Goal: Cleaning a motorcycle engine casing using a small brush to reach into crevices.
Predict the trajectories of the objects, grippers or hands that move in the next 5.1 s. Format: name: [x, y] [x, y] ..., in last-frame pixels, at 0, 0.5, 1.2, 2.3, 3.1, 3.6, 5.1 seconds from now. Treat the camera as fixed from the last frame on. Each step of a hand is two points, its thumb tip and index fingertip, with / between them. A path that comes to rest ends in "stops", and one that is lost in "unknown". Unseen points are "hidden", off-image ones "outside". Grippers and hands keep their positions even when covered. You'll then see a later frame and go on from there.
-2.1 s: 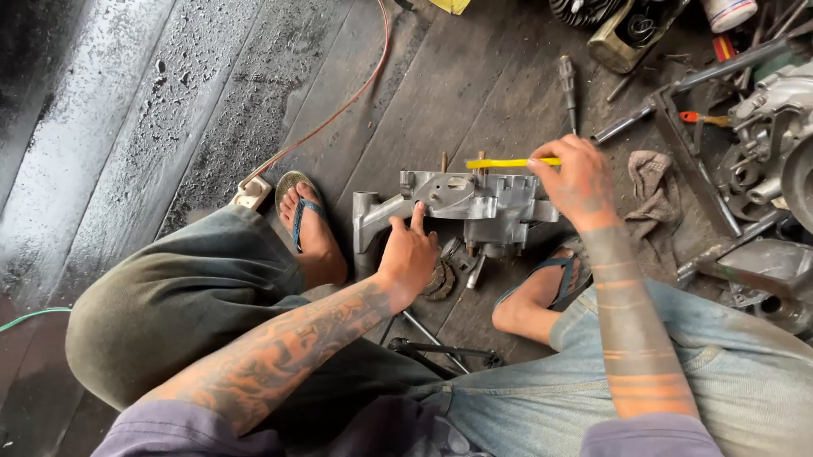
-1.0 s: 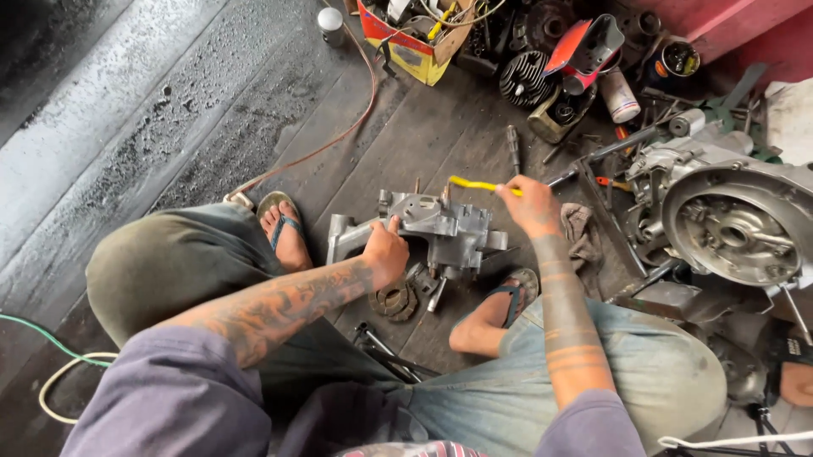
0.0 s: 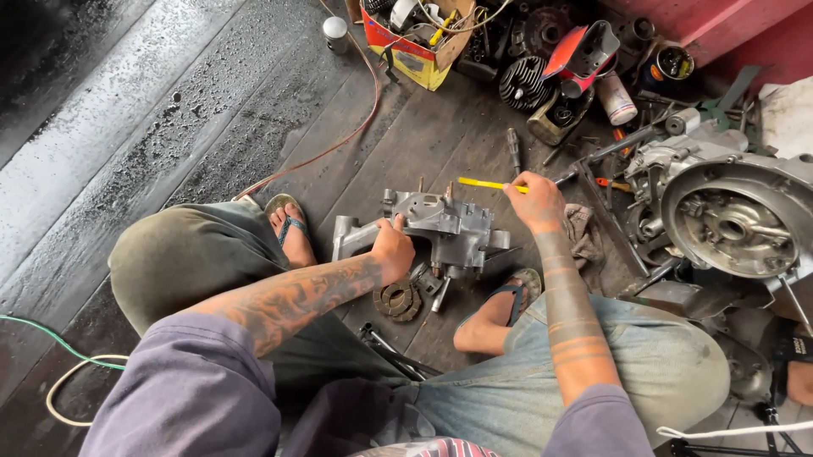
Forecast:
small yellow brush: [490, 184] [479, 186] [492, 183] [478, 186] [493, 181] [486, 186] [470, 187]
right hand: [507, 190]/[511, 191] [497, 191]/[501, 193] [508, 189]/[513, 190] [495, 192]/[500, 192] [509, 187]/[515, 188] [500, 190]/[505, 192] [486, 194]/[491, 192]

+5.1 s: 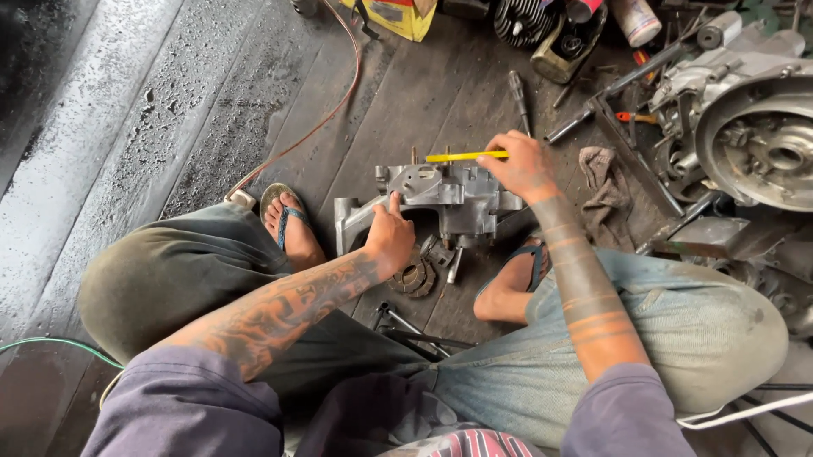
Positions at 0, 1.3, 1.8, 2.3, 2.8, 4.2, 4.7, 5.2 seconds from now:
small yellow brush: [465, 156] [482, 151] [480, 150] [489, 154] [480, 161] [483, 163] [486, 158] [478, 161]
right hand: [484, 162]/[490, 158] [500, 159]/[507, 154] [497, 160]/[505, 155] [506, 160]/[514, 158] [493, 170]/[500, 166] [494, 169]/[497, 163] [499, 165]/[502, 159] [485, 167]/[492, 162]

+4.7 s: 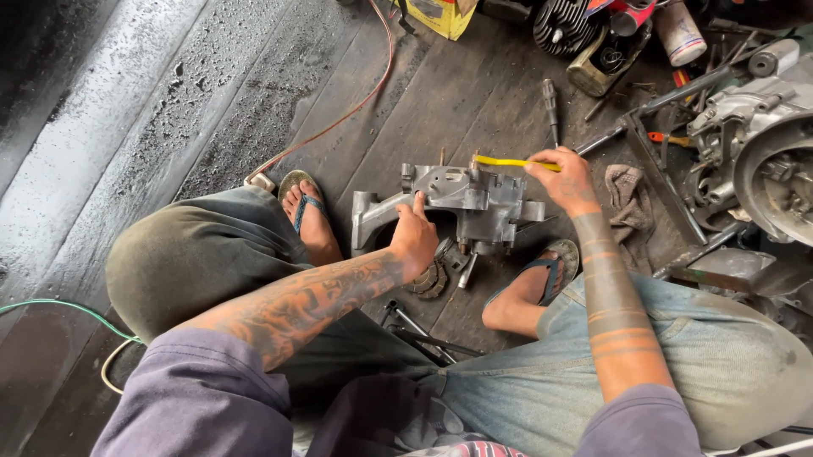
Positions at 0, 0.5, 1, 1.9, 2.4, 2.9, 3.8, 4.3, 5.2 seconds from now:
small yellow brush: [514, 163] [505, 164] [524, 165] [513, 167] [518, 163] [517, 165] [507, 165] [498, 162] [497, 159]
right hand: [527, 171]/[530, 164] [512, 171]/[520, 167] [529, 171]/[542, 169] [515, 175]/[526, 172] [523, 170]/[533, 166] [520, 173]/[532, 170] [513, 170]/[525, 168] [525, 163]/[518, 160] [515, 165]/[512, 163]

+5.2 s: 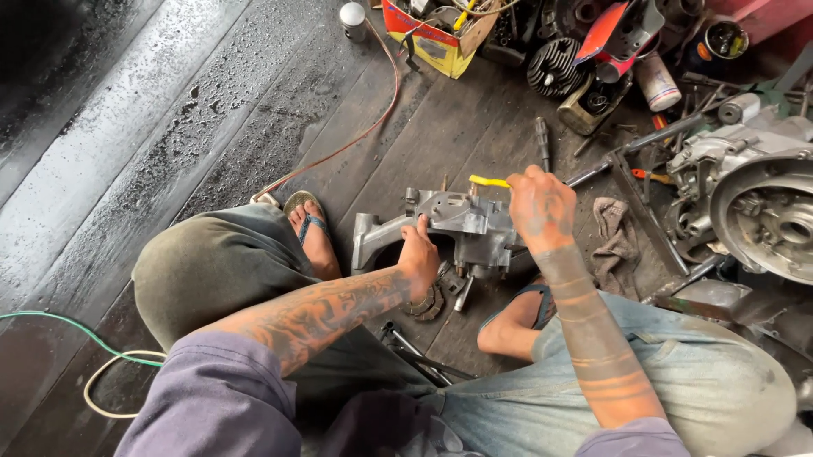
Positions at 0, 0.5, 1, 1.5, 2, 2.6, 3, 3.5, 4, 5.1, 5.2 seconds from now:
small yellow brush: [495, 183] [482, 186] [494, 191] [487, 190] [515, 194] [505, 186] [516, 183] [507, 178] [506, 173] [461, 172] [461, 172]
right hand: [512, 189]/[509, 187] [498, 186]/[498, 197] [518, 193]/[511, 201] [513, 194]/[502, 201] [540, 196]/[532, 199] [525, 193]/[524, 190] [533, 191]/[535, 186] [521, 186]/[525, 178] [523, 179]/[528, 173] [485, 177]/[482, 173] [485, 179]/[483, 175]

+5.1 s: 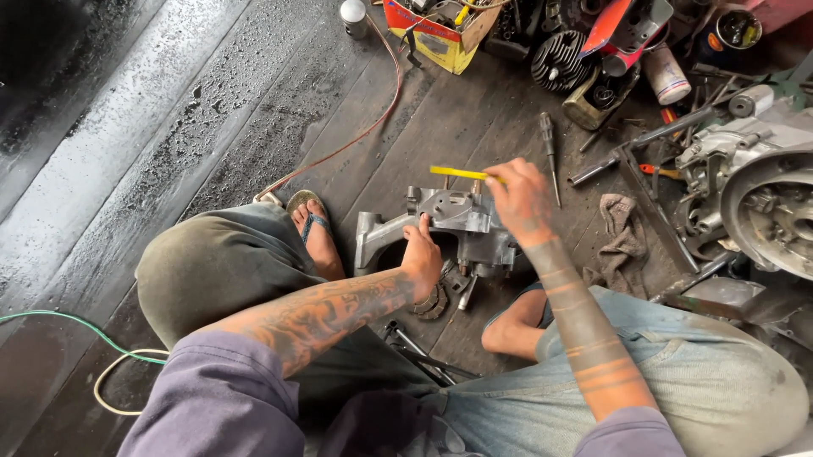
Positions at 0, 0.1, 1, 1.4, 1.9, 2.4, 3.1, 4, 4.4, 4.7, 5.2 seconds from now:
small yellow brush: [465, 174] [465, 173] [476, 175] [536, 143] [532, 140] [533, 146] [526, 147] [492, 169] [478, 175] [486, 169] [453, 184]
left hand: [429, 259]/[415, 247] [431, 259]/[416, 248] [436, 268]/[416, 250] [439, 195]/[434, 195] [453, 167]/[443, 169] [446, 175]/[446, 178] [446, 171]/[439, 188] [337, 117]/[337, 90] [374, 136]/[368, 122] [386, 144]/[377, 134] [399, 142]/[392, 137]
right hand: [488, 179]/[486, 175] [489, 181]/[487, 176] [497, 182]/[496, 177] [552, 159]/[554, 151] [550, 157]/[549, 148] [549, 161]/[550, 153] [540, 157]/[541, 158] [502, 169]/[512, 168] [488, 176]/[500, 175] [497, 169]/[508, 164] [463, 176]/[474, 171]

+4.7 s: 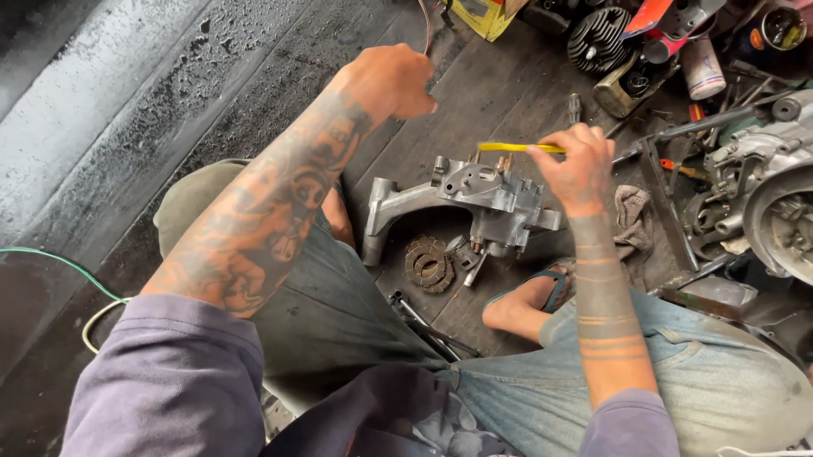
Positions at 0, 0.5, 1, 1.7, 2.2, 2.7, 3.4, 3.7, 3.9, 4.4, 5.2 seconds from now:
small yellow brush: [518, 147] [481, 160] [475, 154] [482, 145] [484, 145] [479, 147] [482, 154] [482, 147] [480, 154] [484, 148] [474, 160]
left hand: [420, 106]/[410, 94] [433, 106]/[424, 100] [446, 111]/[437, 107] [450, 120]/[437, 108] [447, 118]/[436, 110] [448, 120]/[436, 108] [446, 121]/[438, 111] [451, 126]/[433, 119] [450, 125]/[434, 115] [451, 127]/[435, 115] [453, 132]/[432, 124]
right hand: [530, 149]/[543, 145] [493, 153]/[506, 148] [483, 148]/[500, 142] [489, 145]/[503, 141] [492, 143]/[505, 142] [489, 145]/[501, 143] [492, 148]/[504, 138] [489, 137]/[504, 132] [487, 147]/[501, 141] [490, 142]/[505, 136] [478, 154]/[496, 149]

